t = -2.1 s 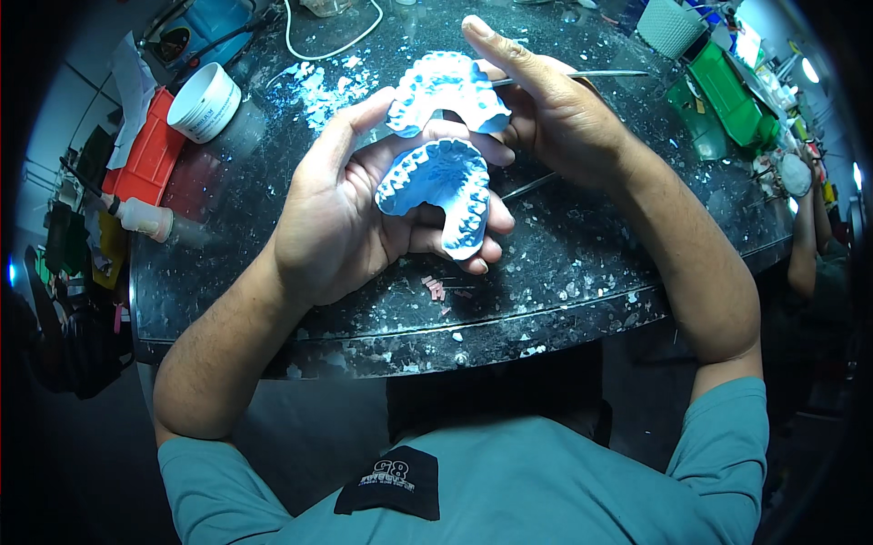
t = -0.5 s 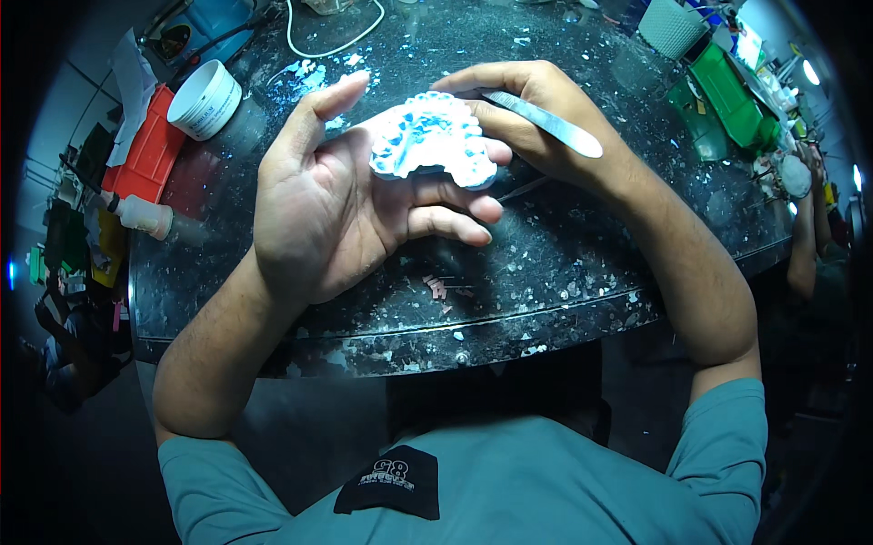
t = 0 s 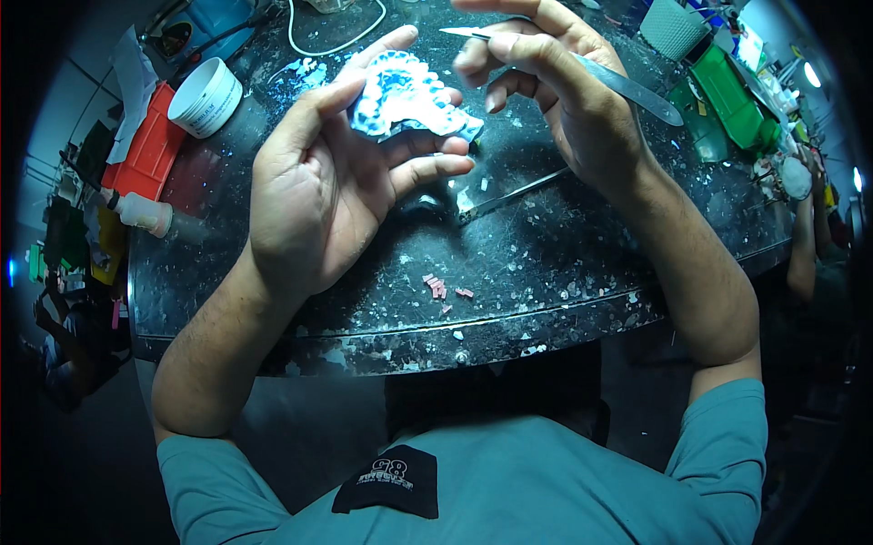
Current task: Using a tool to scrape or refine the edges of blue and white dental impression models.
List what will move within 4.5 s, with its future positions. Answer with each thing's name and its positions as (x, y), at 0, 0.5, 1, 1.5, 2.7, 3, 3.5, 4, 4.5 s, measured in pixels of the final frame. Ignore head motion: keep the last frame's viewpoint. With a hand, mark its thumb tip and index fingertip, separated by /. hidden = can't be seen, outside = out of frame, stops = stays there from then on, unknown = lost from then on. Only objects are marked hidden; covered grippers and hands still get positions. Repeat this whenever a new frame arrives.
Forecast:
blue dental cast with full palate: (401, 97) (384, 88) (381, 88) (379, 91) (384, 93) stops
steel scalpel: (573, 60) (548, 57) (549, 65) (549, 73) (563, 78) (564, 78) (560, 82) (562, 89) (566, 91)
left hand: (336, 73)/(420, 54) (290, 67)/(396, 52) (284, 68)/(400, 52) (287, 63)/(398, 53) (290, 66)/(400, 43) (261, 64)/(395, 40) (293, 42)/(409, 47) (281, 56)/(395, 40) (291, 53)/(396, 44)
right hand: (502, 50)/(470, 26) (497, 47)/(457, 35) (479, 76)/(457, 50) (473, 95)/(453, 68) (491, 95)/(470, 65) (480, 89)/(468, 68) (475, 96)/(463, 72) (488, 100)/(469, 82) (481, 104)/(465, 85)

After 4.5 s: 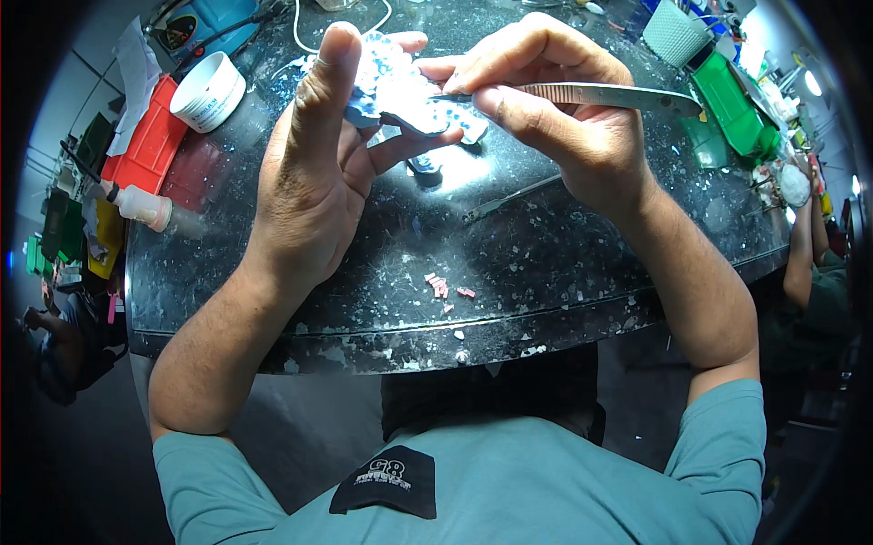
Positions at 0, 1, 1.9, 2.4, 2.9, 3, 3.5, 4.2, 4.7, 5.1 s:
blue dental cast with full palate: (390, 84) (385, 82) (356, 98) (362, 111) (359, 105) (363, 103) (366, 110) (363, 116) (373, 93) (388, 91)
steel scalpel: (570, 93) (573, 96) (567, 117) (575, 123) (566, 121) (568, 119) (568, 109) (570, 102) (571, 95) (563, 102)
left hand: (296, 46)/(400, 42) (300, 40)/(387, 40) (288, 43)/(402, 33) (303, 53)/(422, 47) (298, 52)/(426, 50) (303, 51)/(428, 51) (310, 53)/(427, 60) (309, 63)/(425, 70) (294, 90)/(403, 53) (309, 91)/(403, 49)
right hand: (484, 103)/(469, 84) (471, 118)/(467, 91) (488, 127)/(469, 102) (491, 136)/(480, 107) (481, 130)/(466, 111) (483, 129)/(468, 105) (487, 119)/(471, 92) (484, 88)/(479, 44) (490, 77)/(469, 38) (504, 75)/(474, 32)

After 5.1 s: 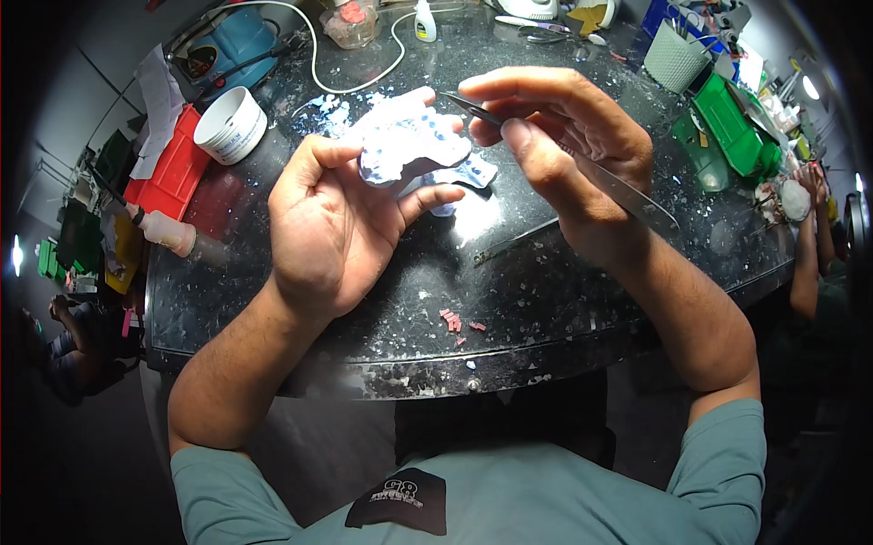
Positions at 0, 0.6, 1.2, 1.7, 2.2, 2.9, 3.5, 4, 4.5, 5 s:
blue dental cast with full palate: (409, 140) (421, 136) (415, 141) (410, 138) (410, 140) (400, 161) (382, 171) (385, 167) (382, 162) (381, 156)
steel scalpel: (565, 154) (560, 157) (559, 151) (561, 157) (564, 162) (565, 193) (541, 221) (544, 219) stops
left hand: (337, 138)/(422, 100) (358, 136)/(436, 111) (338, 117)/(438, 114) (338, 109)/(424, 110) (419, 163)/(432, 123) (426, 168)/(439, 124) (409, 178)/(439, 119) (413, 169)/(439, 114) (419, 160)/(428, 104) (417, 155)/(419, 101)
right hand: (513, 130)/(485, 91) (487, 147)/(481, 117) (485, 143)/(477, 110) (494, 146)/(484, 105) (506, 147)/(492, 107) (494, 169)/(483, 133) (474, 197)/(467, 184) (470, 197)/(466, 188) (475, 189)/(477, 178) (480, 190)/(477, 178)

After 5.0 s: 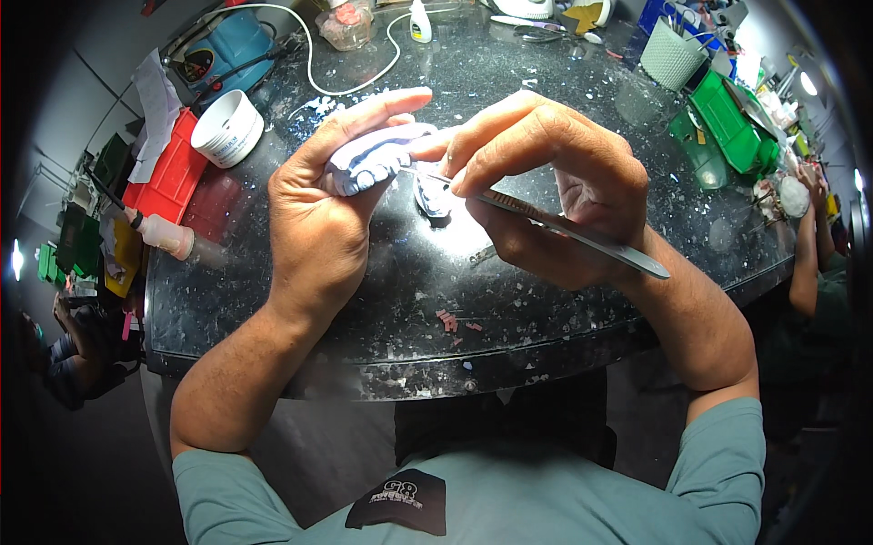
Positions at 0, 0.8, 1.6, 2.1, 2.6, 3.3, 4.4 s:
blue dental cast with full palate: (374, 158) (343, 126) (369, 147) (381, 158) (408, 212) (422, 252) (412, 231)
blue horseshoe-shaped dental cast: (434, 189) (434, 189) (472, 127) (463, 103) (460, 113) (465, 160) (480, 159)
steel scalpel: (543, 218) (553, 131) (555, 115) (592, 124) (578, 133) (538, 141) (545, 119)
left hand: (409, 157)/(411, 102) (366, 126)/(387, 124) (330, 116)/(407, 126) (343, 123)/(422, 142) (368, 130)/(447, 182) (400, 145)/(469, 212) (394, 182)/(460, 208)
right hand: (472, 190)/(469, 178) (482, 109)/(472, 96) (492, 111)/(480, 106) (509, 99)/(476, 100) (497, 114)/(466, 91) (483, 149)/(437, 136) (504, 132)/(456, 107)

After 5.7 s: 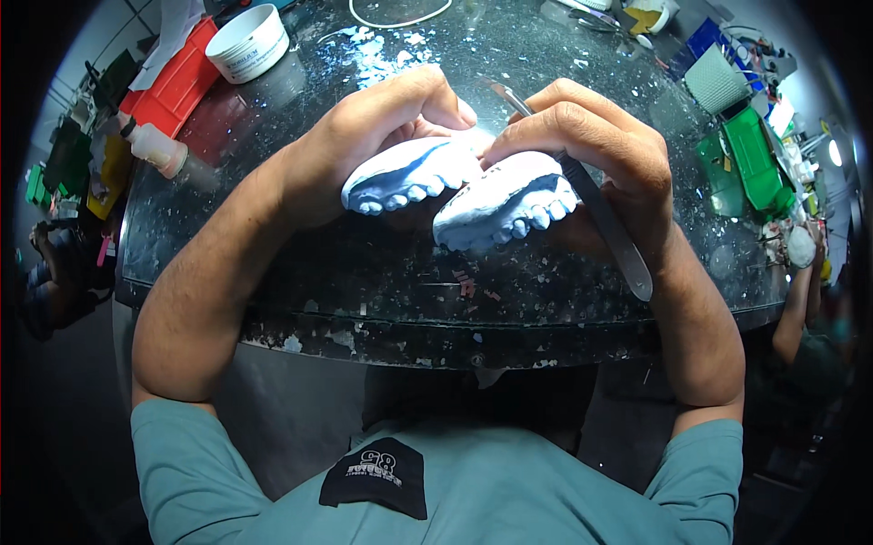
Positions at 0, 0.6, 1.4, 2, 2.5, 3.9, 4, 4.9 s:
blue dental cast with full palate: (409, 174) (411, 181) (408, 184) (411, 181) (411, 181) (416, 162) (417, 160) (421, 134)
blue horseshoe-shaped dental cast: (503, 203) (492, 219) (494, 218) (497, 212) hidden (503, 169) (503, 168) (508, 138)
steel scalpel: (580, 181) (572, 205) (574, 200) (575, 197) hidden (582, 173) (584, 173) (597, 164)
left hand: (442, 170)/(464, 117) (449, 185)/(461, 144) (448, 200)/(470, 136) (452, 196)/(469, 137) (451, 194)/(471, 137) (467, 82)/(493, 156) (467, 76)/(493, 159) (415, 57)/(494, 125)
right hand: (496, 202)/(502, 152) (498, 221)/(495, 169) (497, 221)/(497, 169) (503, 216)/(503, 165) unknown

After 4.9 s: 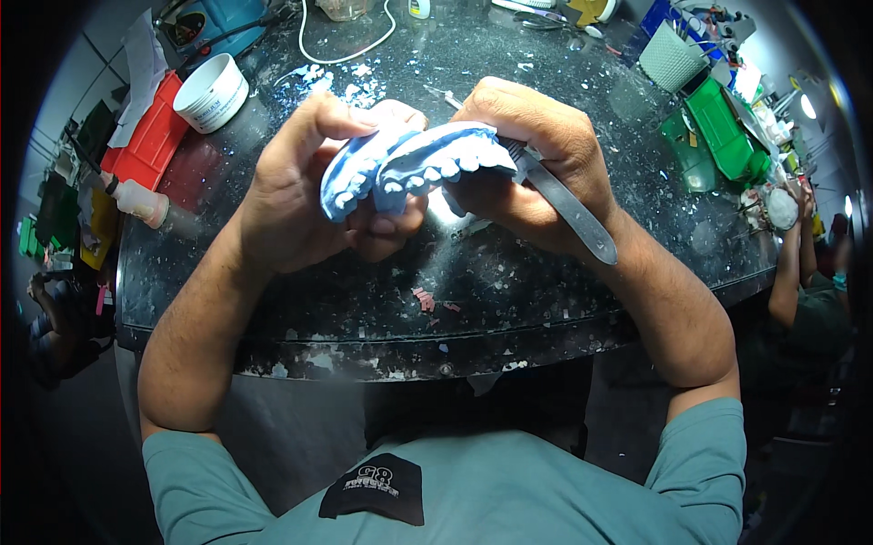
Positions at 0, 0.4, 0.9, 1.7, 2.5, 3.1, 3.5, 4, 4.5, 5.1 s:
blue dental cast with full palate: (362, 169) (366, 153) stops
blue horseshoe-shaped dental cast: (442, 159) (436, 165) (432, 181) (438, 160) (439, 155) (437, 157) (436, 161) (431, 169) stops
steel scalpel: (532, 169) (523, 166) (515, 175) (512, 164) stops
left hand: (345, 100)/(429, 148) (343, 78)/(427, 128) (389, 148)/(389, 67) (319, 61)/(407, 123) (314, 54)/(406, 117) (309, 59)/(406, 112) (361, 129)/(387, 69) (383, 146)/(373, 39) (373, 133)/(388, 62) (364, 67)/(415, 127)
right hand: (445, 195)/(449, 138) (444, 196)/(452, 143) (446, 197)/(440, 152) (448, 176)/(432, 136) (441, 174)/(433, 141) (442, 177)/(433, 141) (441, 178)/(433, 139) (448, 181)/(435, 141) stops

